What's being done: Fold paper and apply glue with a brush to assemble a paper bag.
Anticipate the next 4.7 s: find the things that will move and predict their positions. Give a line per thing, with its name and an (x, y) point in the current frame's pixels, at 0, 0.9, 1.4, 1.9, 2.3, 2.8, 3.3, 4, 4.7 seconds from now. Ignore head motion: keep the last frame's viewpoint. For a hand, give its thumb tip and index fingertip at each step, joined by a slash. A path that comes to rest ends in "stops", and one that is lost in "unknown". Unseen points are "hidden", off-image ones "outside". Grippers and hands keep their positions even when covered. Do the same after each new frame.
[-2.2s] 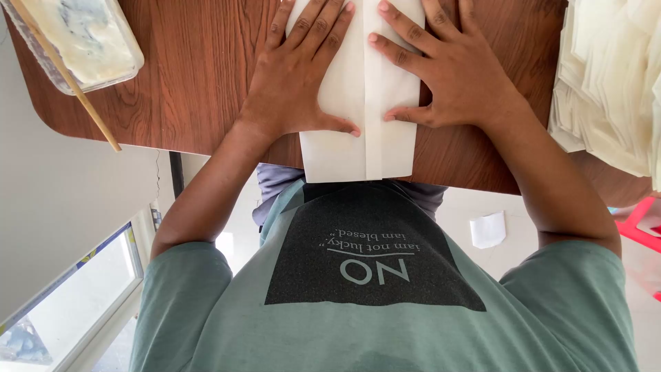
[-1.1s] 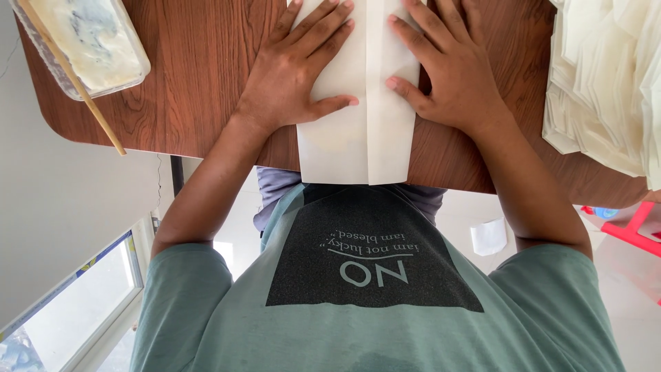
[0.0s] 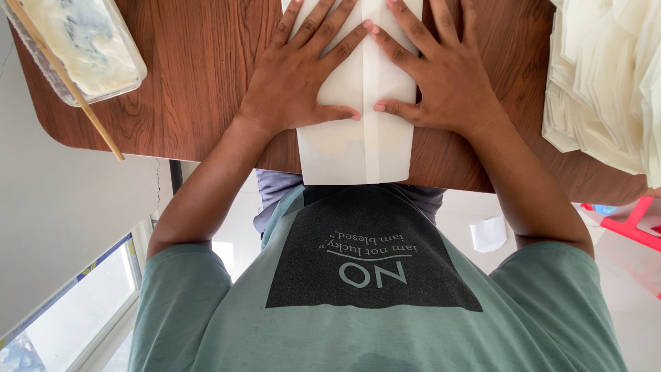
white paper sheet: (354, 81) (359, 77) (357, 79) (358, 80) (361, 78) (387, 79) (383, 81) (389, 69) (389, 69)
clear plastic glue tub: (76, 41) (76, 41) (76, 41) (76, 41) (76, 41) (76, 41) (76, 41) (76, 41) (136, 71)
wooden-handled glue brush: (65, 76) (65, 76) (65, 76) (65, 76) (65, 76) (65, 76) (65, 76) (65, 76) (127, 106)
left hand: (369, 118)/(369, 21) (359, 139)/(364, 20) (360, 138)/(364, 17) (358, 137)/(362, 20) (360, 139)/(362, 12) (369, 137)/(370, 4) (365, 116)/(362, 2) (59, 123)/(24, 88) (143, 145)/(118, 120)
right hand: (368, 109)/(369, 23) (360, 210)/(358, 152) (363, 134)/(359, 73) (350, 129)/(362, 49) (368, 182)/(375, 160) (458, 163)/(479, 156) (354, 163)/(360, 117) (239, 156)/(232, 126) (217, 137)/(192, 108)

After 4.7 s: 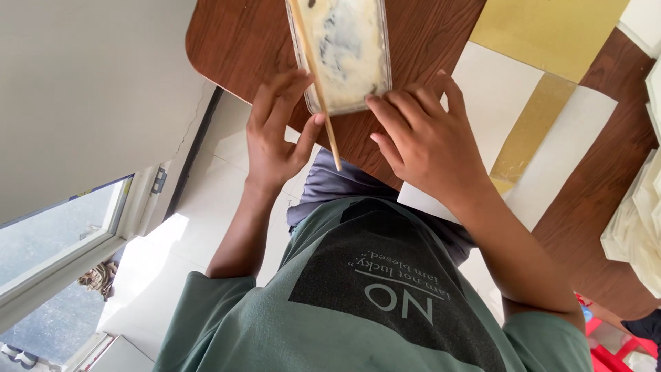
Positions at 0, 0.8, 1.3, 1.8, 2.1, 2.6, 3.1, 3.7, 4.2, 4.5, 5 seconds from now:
clear plastic glue tub: (343, 46) (346, 67) (348, 64) (349, 66) (350, 66) (348, 68) (351, 69) (348, 70) (348, 69) (352, 70) (360, 48)
wooden-handled glue brush: (313, 70) (325, 122) (437, 170) (422, 132) (440, 132) (435, 114) (455, 33) (460, 100) (459, 94) (495, 81) (626, 96)
left hand: (321, 111)/(311, 80) (338, 125)/(329, 111) (374, 137)/(322, 89) (396, 143)/(313, 67) (396, 135)/(311, 66) (396, 133)/(311, 66) (397, 133)/(310, 66) (393, 132)/(296, 73) (395, 131)/(297, 71) (396, 132)/(303, 67) (410, 105)/(349, 18)
right hand: (372, 131)/(372, 98) (347, 191)/(339, 180) (417, 167)/(420, 152) (399, 113)/(394, 96) (400, 110)/(397, 102) (399, 93)/(392, 85) (431, 35)/(412, 44) (406, 94)/(390, 84) (404, 88)/(390, 82) (450, 82)/(433, 83) outside

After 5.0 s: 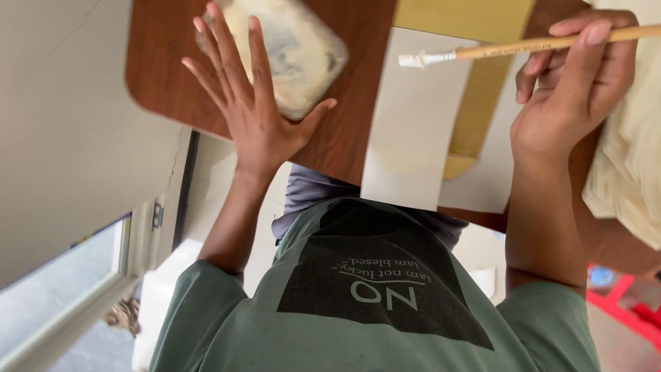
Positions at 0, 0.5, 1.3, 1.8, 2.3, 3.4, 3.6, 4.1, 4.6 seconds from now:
wooden-handled glue brush: (537, 44) (604, 136) (575, 163) (598, 118) (526, 175) (567, 136) (531, 161) (618, 89) (625, 82)
left hand: (343, 97)/(252, 26) (447, 153)/(447, 68) (450, 163)/(444, 63) stops
right hand: (600, 28)/(569, 37) (565, 122)/(541, 109) (510, 142)/(492, 139) (539, 93)/(522, 88) (503, 147)/(499, 130) (533, 99)/(518, 90) (508, 133)/(502, 123) (596, 86)/(556, 85) (573, 61)/(551, 63)

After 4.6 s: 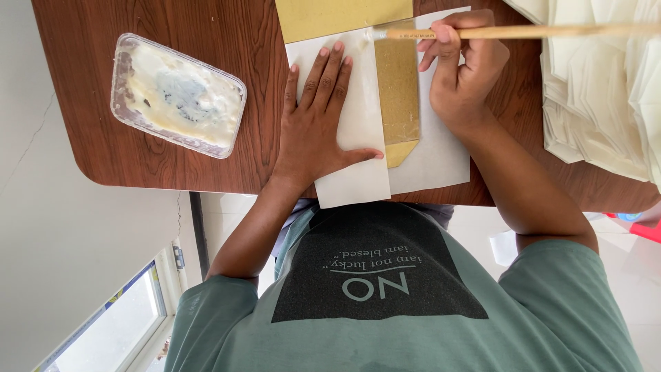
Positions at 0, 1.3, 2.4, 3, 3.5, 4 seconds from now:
wooden-handled glue brush: (511, 32) (444, 133) (486, 67) (494, 81) (480, 79) (448, 144)
right hand: (450, 27)/(439, 32) (404, 114)/(404, 105) (440, 49)/(431, 50) (454, 56)/(447, 47) (440, 56)/(432, 52) (414, 126)/(411, 115)

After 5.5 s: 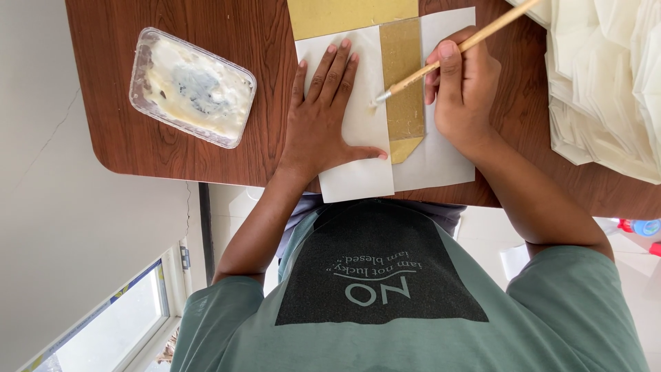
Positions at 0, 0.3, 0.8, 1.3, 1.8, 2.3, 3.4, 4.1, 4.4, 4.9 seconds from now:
clear plastic glue tub: (193, 88) (193, 88) (193, 88) (193, 88) (193, 88) (193, 88) (226, 113) (231, 117) stops
wooden-handled glue brush: (462, 48) (477, 115) (483, 116) (476, 114) (486, 104) (494, 71) (399, 172) (306, 176) (291, 167) (308, 167)
left hand: (394, 159)/(353, 55) (393, 157)/(353, 55) (394, 159)/(355, 55) (394, 159)/(354, 56) (395, 164)/(354, 56) (397, 166)/(358, 56) (277, 174)/(191, 78) (287, 180)/(197, 81) stops
right hand: (449, 44)/(436, 59) (439, 88)/(429, 88) (429, 115)/(423, 119) (422, 112)/(419, 112) (427, 104)/(416, 104) (502, 62)/(470, 75) (371, 165)/(381, 157) (261, 163)/(265, 158) (252, 151)/(260, 146) (258, 155)/(270, 148)

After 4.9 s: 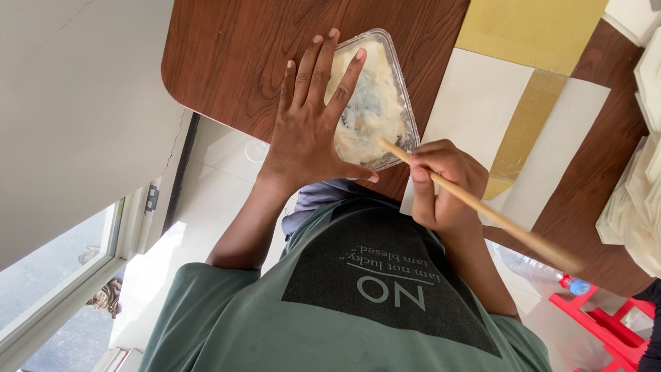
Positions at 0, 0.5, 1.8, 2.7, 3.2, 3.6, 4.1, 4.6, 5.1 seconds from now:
clear plastic glue tub: (364, 100) (362, 99) (363, 74) (356, 86) stops
wooden-handled glue brush: (473, 202) (485, 213) (618, 235) (565, 279) (594, 252) (594, 271) (626, 261) (632, 235) (610, 254)
left hand: (387, 186)/(360, 55) (388, 187)/(359, 56) (426, 171)/(437, 130) (476, 185)/(483, 142) (474, 186)/(482, 143) (471, 184)/(483, 143) (471, 177)/(482, 137) stops
right hand: (417, 168)/(417, 161) (436, 179)/(438, 168) (636, 235)/(602, 226) (545, 250)/(528, 236) (570, 221)/(554, 212) (563, 238)/(546, 228) (576, 229)/(560, 222) (586, 217)/(560, 212) (588, 222)/(568, 210)

